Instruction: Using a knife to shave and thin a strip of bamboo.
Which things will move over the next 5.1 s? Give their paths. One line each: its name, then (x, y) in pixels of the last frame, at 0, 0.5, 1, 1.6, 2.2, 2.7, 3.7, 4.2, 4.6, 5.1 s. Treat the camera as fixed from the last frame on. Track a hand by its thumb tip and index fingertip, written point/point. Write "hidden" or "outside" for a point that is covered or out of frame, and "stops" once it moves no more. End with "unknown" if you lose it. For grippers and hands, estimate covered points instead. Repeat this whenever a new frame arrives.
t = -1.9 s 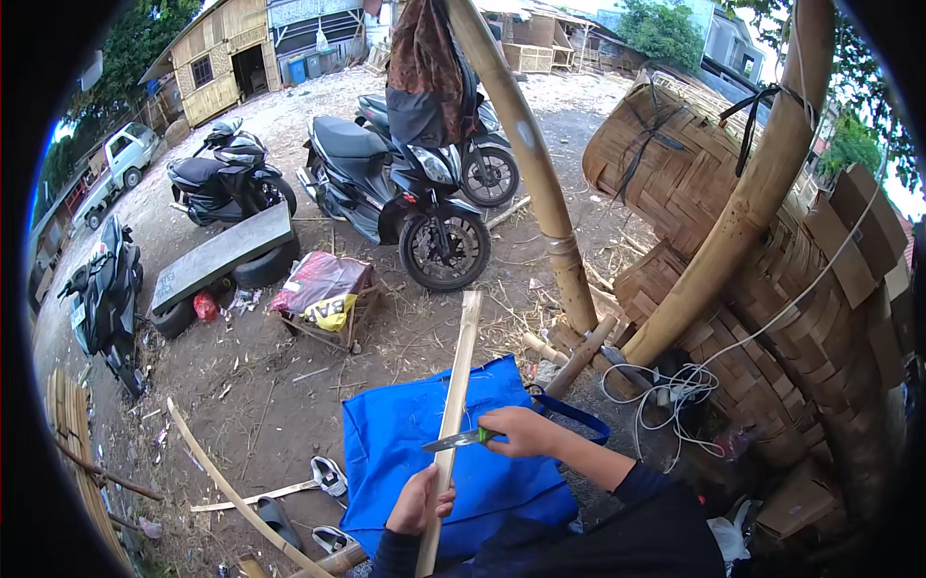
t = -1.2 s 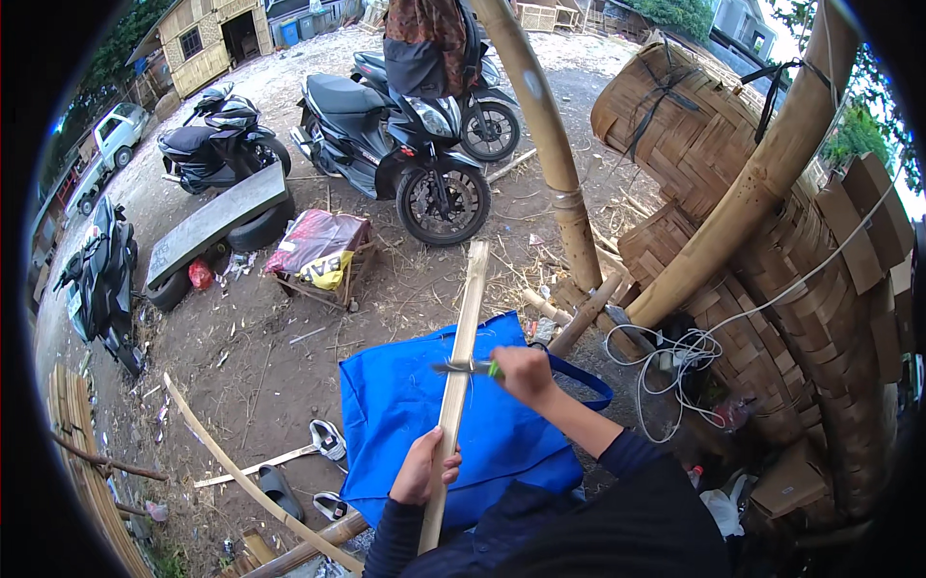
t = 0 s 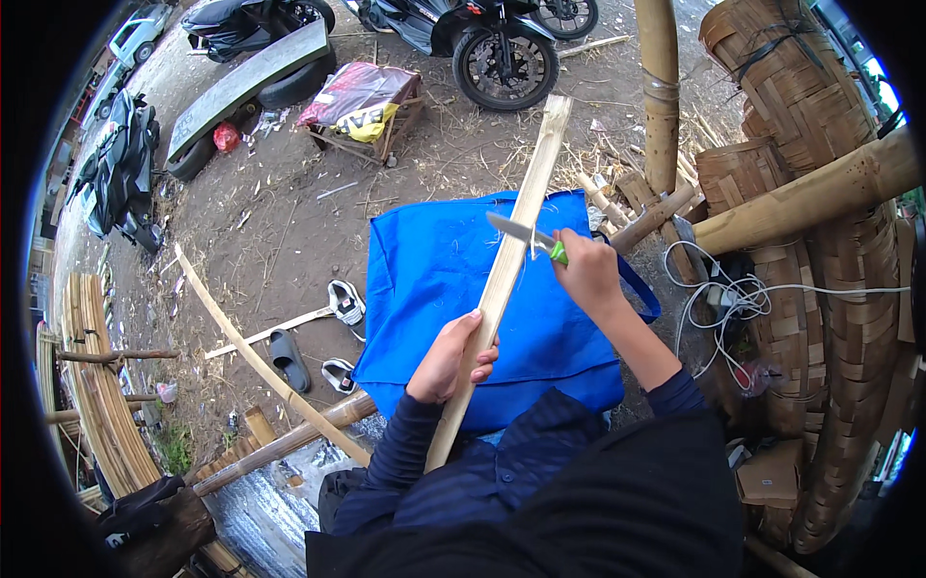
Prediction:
pale flat bamboo strip: (505, 272) (502, 274) (504, 275) (504, 265) (494, 263) (502, 266) (497, 267) (500, 276) (504, 274) (495, 287)
knife with green handle: (538, 240) (527, 259) (537, 253) (535, 230) (505, 240) (537, 225) (548, 201) (511, 304) (508, 311) (506, 301)
left hand: (477, 308)/(496, 337) (476, 301)/(495, 327) (476, 306)/(495, 332) (477, 297)/(494, 326) (470, 296)/(487, 324) (476, 300)/(495, 332) (468, 303)/(487, 330) (475, 296)/(496, 322) (480, 306)/(501, 326) (454, 328)/(487, 328)
right hand: (551, 241)/(563, 250) (538, 258)/(547, 258) (551, 248)/(561, 251) (545, 236)/(555, 238) (532, 243)/(540, 236) (552, 236)/(557, 230) (549, 213)/(563, 230) (519, 312)/(546, 314) (512, 323)/(546, 319) (511, 313)/(541, 314)

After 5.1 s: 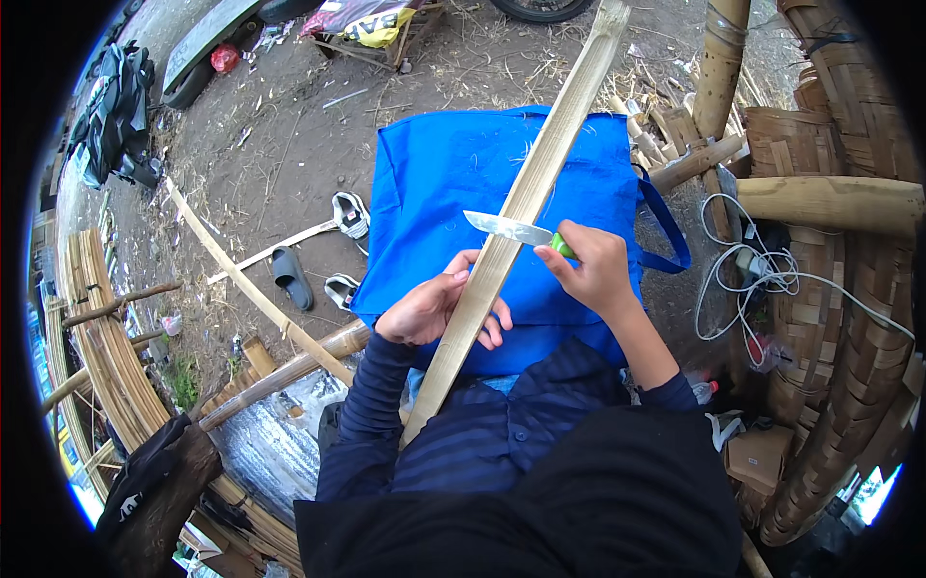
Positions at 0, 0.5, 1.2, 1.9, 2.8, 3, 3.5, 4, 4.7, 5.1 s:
pale flat bamboo strip: (518, 217) (526, 203) (519, 200) (528, 192) (533, 190) (529, 185) (535, 184) (533, 178) (527, 184) (496, 179)
knife with green handle: (530, 234) (531, 228) (554, 190) (527, 218) (536, 219) (529, 214) (531, 215) (540, 189) (549, 174) (556, 195)
left hand: (466, 264)/(504, 263) (493, 236)/(521, 242) (498, 223)/(518, 230) (501, 232)/(517, 243) (502, 234)/(518, 243) (504, 230)/(520, 238) (508, 233)/(524, 242) (506, 232)/(522, 238) (501, 225)/(515, 233) (477, 214)/(497, 221)
right hand: (534, 249)/(568, 253) (544, 233)/(576, 235) (553, 213)/(587, 215) (544, 222)/(581, 222) (556, 215)/(594, 213) (539, 233)/(576, 225) (544, 224)/(581, 222) (548, 223)/(583, 213) (561, 183)/(578, 203) (570, 199)/(598, 218)

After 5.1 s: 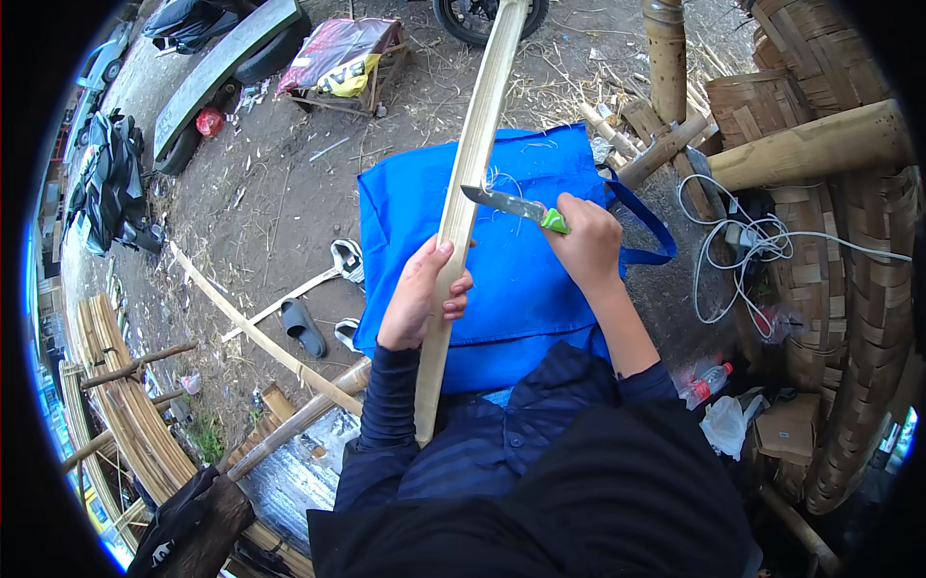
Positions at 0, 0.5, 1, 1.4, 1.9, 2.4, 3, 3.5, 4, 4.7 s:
pale flat bamboo strip: (462, 205) (452, 214) (458, 212) (458, 209) (471, 225) (482, 217) (492, 212) (497, 208) stops
knife with green handle: (524, 210) (496, 248) (490, 258) (486, 256) (515, 221) (488, 249) (519, 193) (527, 194) (509, 213) (507, 218)
left hand: (449, 240)/(471, 243) (465, 238)/(460, 244) (476, 241)/(467, 246) (474, 241)/(463, 248) (483, 253)/(481, 257) (501, 286)/(486, 274) (506, 290)/(488, 270) stops
right hand: (537, 211)/(567, 223) (508, 274)/(536, 268) (496, 287)/(525, 288) (486, 284)/(514, 288) (520, 249)/(546, 264) (503, 246)/(544, 243) (516, 216)/(556, 212) (524, 225)/(563, 214) (520, 231)/(564, 222) (515, 231)/(553, 223)

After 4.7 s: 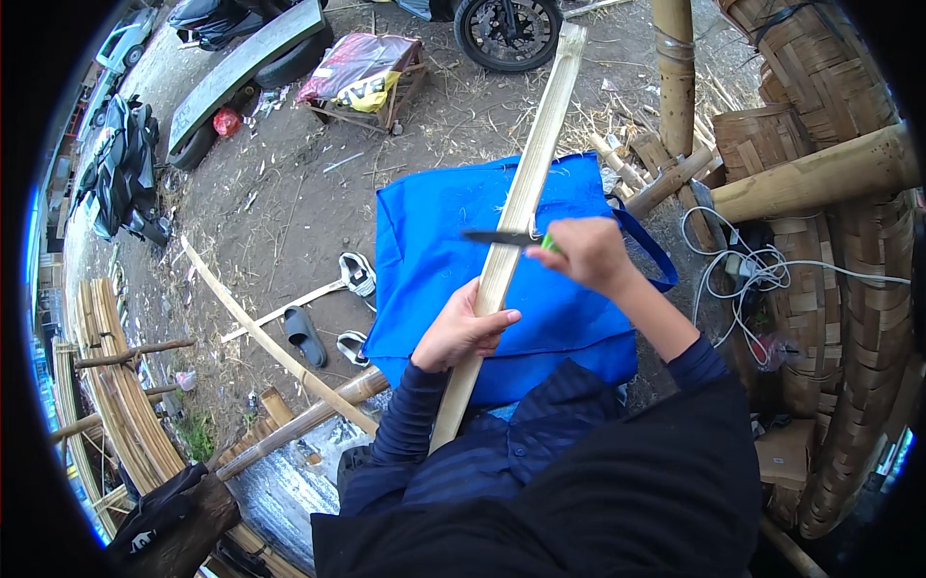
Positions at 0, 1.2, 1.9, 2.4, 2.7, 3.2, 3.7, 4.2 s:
pale flat bamboo strip: (514, 227) (499, 237) (508, 246) (509, 236) (508, 237) (512, 234) stops
knife with green handle: (522, 240) (533, 199) (525, 224) (513, 244) (523, 211) (544, 143) (558, 98) (569, 83)
left hand: (522, 310)/(507, 287) (503, 286)/(496, 288) (496, 276)/(503, 297) (499, 266)/(507, 289) (496, 269)/(505, 291) (497, 275)/(505, 297) stops
right hand: (530, 253)/(565, 248) (536, 227)/(567, 238) (529, 249)/(563, 257) (521, 251)/(556, 256) (528, 228)/(563, 231) (550, 156)/(581, 169) (561, 109)/(588, 128) (578, 93)/(598, 121)

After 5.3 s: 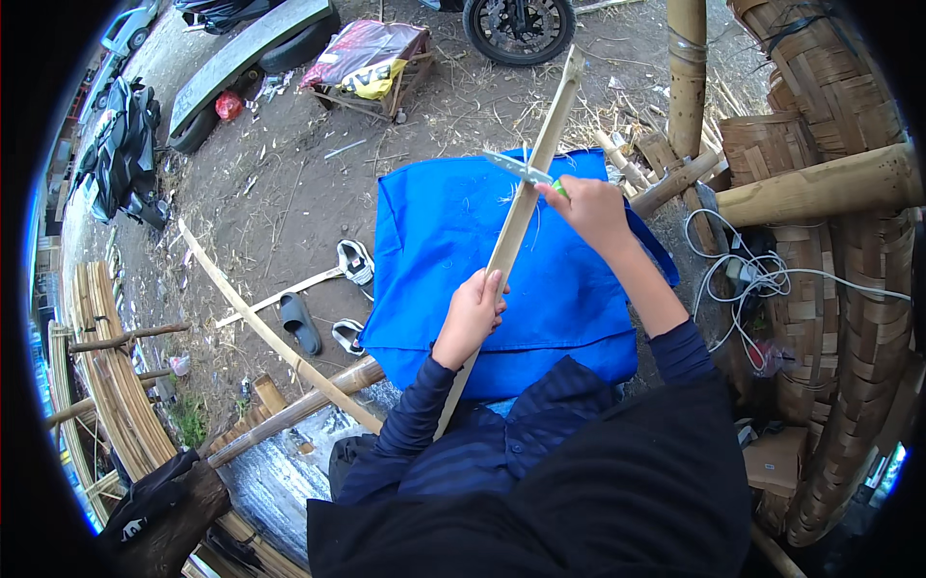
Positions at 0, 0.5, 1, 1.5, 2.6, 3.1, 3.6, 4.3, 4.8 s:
knife with green handle: (537, 176) (544, 155) (536, 188) (557, 130) (518, 221) (537, 208) (524, 233) (551, 169) (597, 112)
right hand: (540, 190)/(571, 199) (556, 166)/(583, 187) (541, 200)/(574, 211) (562, 141)/(592, 157) (531, 226)/(563, 233) (548, 219)/(578, 234) (530, 247)/(562, 250) (551, 183)/(580, 193) (609, 132)/(627, 162)

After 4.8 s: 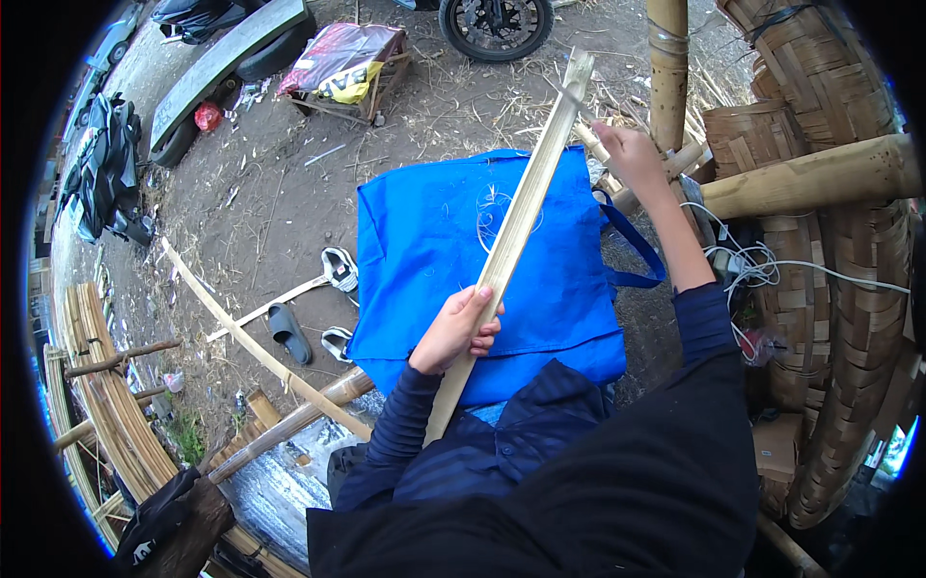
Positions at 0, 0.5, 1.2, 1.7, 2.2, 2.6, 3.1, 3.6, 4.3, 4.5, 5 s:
pale flat bamboo strip: (514, 236) (499, 230) (503, 228) (495, 221) (495, 225) (508, 227) (507, 221) (508, 218) (496, 213) (501, 212) (497, 201)
knife with green handle: (582, 108) (526, 216) (569, 100) (557, 79) (512, 213) (570, 89) (562, 92) (556, 113) (540, 176) (544, 172) (509, 205)
left hand: (489, 284)/(499, 309) (479, 270)/(490, 295) (482, 274)/(491, 299) (476, 265)/(487, 288) (475, 266)/(486, 293) (485, 278)/(494, 307) (483, 277)/(491, 306) (481, 280)/(491, 308) (462, 259)/(490, 265) (452, 285)/(485, 295) (455, 276)/(480, 299)
right hand: (595, 129)/(613, 159) (529, 231)/(562, 235) (573, 113)/(593, 140) (564, 93)/(584, 121) (525, 217)/(558, 211) (581, 105)/(606, 122) (570, 106)/(598, 125) (571, 120)/(602, 135) (512, 197)/(516, 210) (519, 197)/(524, 206) (519, 221)/(530, 241)

